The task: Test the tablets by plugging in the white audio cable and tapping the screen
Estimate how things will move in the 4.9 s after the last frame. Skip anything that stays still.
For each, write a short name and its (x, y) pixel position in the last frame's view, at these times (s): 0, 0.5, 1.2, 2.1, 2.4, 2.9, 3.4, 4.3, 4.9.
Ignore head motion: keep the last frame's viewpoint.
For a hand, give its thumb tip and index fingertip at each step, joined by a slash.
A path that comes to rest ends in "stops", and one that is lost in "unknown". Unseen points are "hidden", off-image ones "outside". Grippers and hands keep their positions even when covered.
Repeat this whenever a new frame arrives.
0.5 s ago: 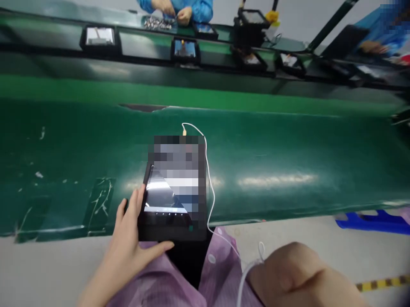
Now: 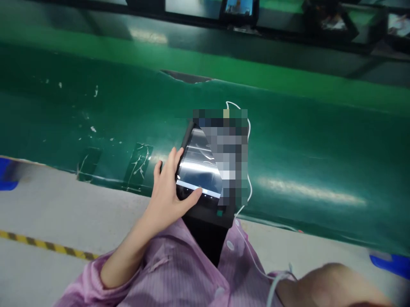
white audio cable: hidden (251, 215) (265, 188) (255, 189) (252, 185) (254, 187) (254, 186) (242, 182) (250, 185)

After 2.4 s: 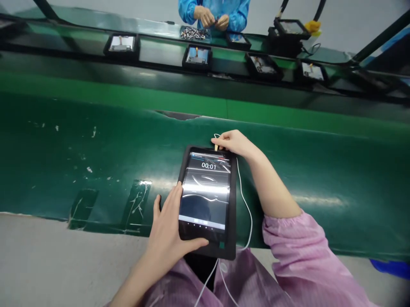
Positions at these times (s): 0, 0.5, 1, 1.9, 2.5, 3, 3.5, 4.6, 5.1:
white audio cable: (247, 209) (249, 211) (249, 210) (238, 206) (246, 211) stops
left hand: (200, 230)/(181, 183) (198, 230)/(182, 184) (200, 231)/(182, 183) (198, 231)/(183, 185) (199, 232)/(183, 185) (200, 231)/(183, 185) (200, 231)/(183, 184) (202, 228)/(178, 199) (207, 231)/(180, 198)
right hand: (211, 140)/(217, 148) (213, 140)/(218, 149) (212, 141)/(219, 149) (246, 110)/(245, 119) (220, 134)/(222, 136) (215, 135)/(221, 137) (214, 136)/(218, 138) (213, 144)/(218, 138) (217, 143)/(221, 136)

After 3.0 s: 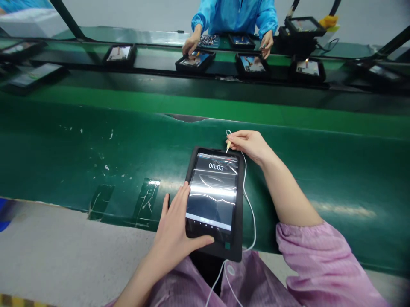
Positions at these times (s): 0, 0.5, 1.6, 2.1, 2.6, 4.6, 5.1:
left hand: (205, 231)/(190, 184) (205, 230)/(189, 183) (208, 227)/(185, 198) (212, 231)/(186, 197) (217, 234)/(193, 197) (211, 210)/(199, 184) (210, 212)/(199, 185)
right hand: (221, 136)/(227, 139) (220, 138)/(224, 139) (220, 146)/(224, 139) (223, 144)/(227, 137) (241, 277)/(234, 278) unknown

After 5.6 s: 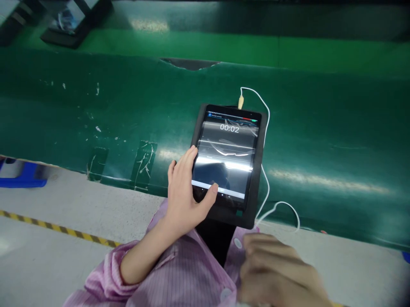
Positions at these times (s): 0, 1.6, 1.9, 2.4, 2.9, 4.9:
black tablet on foam pad: (227, 163) (251, 172) (235, 177) (211, 185) (366, 156) hidden
white audio cable: (268, 188) (259, 189) (257, 188) (262, 183) outside hidden
black tablet on foam pad: (74, 20) (74, 20) (74, 20) (74, 20) (74, 20) outside
right hand: outside/(238, 298) (232, 88)/(239, 97) (250, 70)/(247, 98) outside unknown

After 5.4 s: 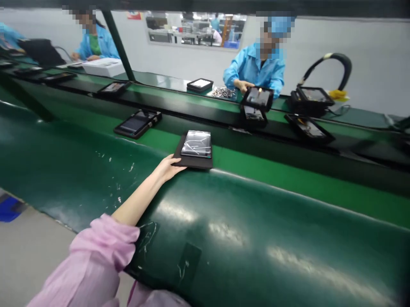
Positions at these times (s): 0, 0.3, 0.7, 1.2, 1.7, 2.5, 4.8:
white audio cable: hidden outside (263, 199) (233, 186) (230, 186) (235, 193) hidden
black tablet on foam pad: (195, 148) (196, 196) (203, 264) (205, 258) (206, 256) (207, 258) (209, 266)
left hand: (181, 153)/(181, 151) (179, 218)/(177, 202) (167, 294)/(164, 240) outside/(185, 239) outside/(185, 239) (196, 306)/(184, 236) (205, 278)/(194, 234)

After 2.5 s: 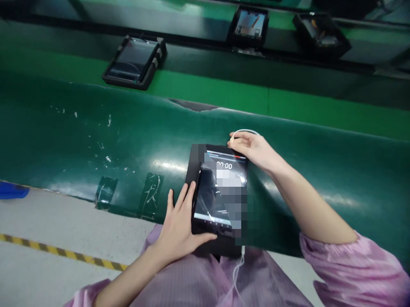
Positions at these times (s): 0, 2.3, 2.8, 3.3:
white audio cable: (247, 131) hidden hidden (303, 198)
left hand: (212, 232)/(192, 184) (218, 213)/(203, 180) (222, 217)/(204, 180) (218, 218)/(202, 181)

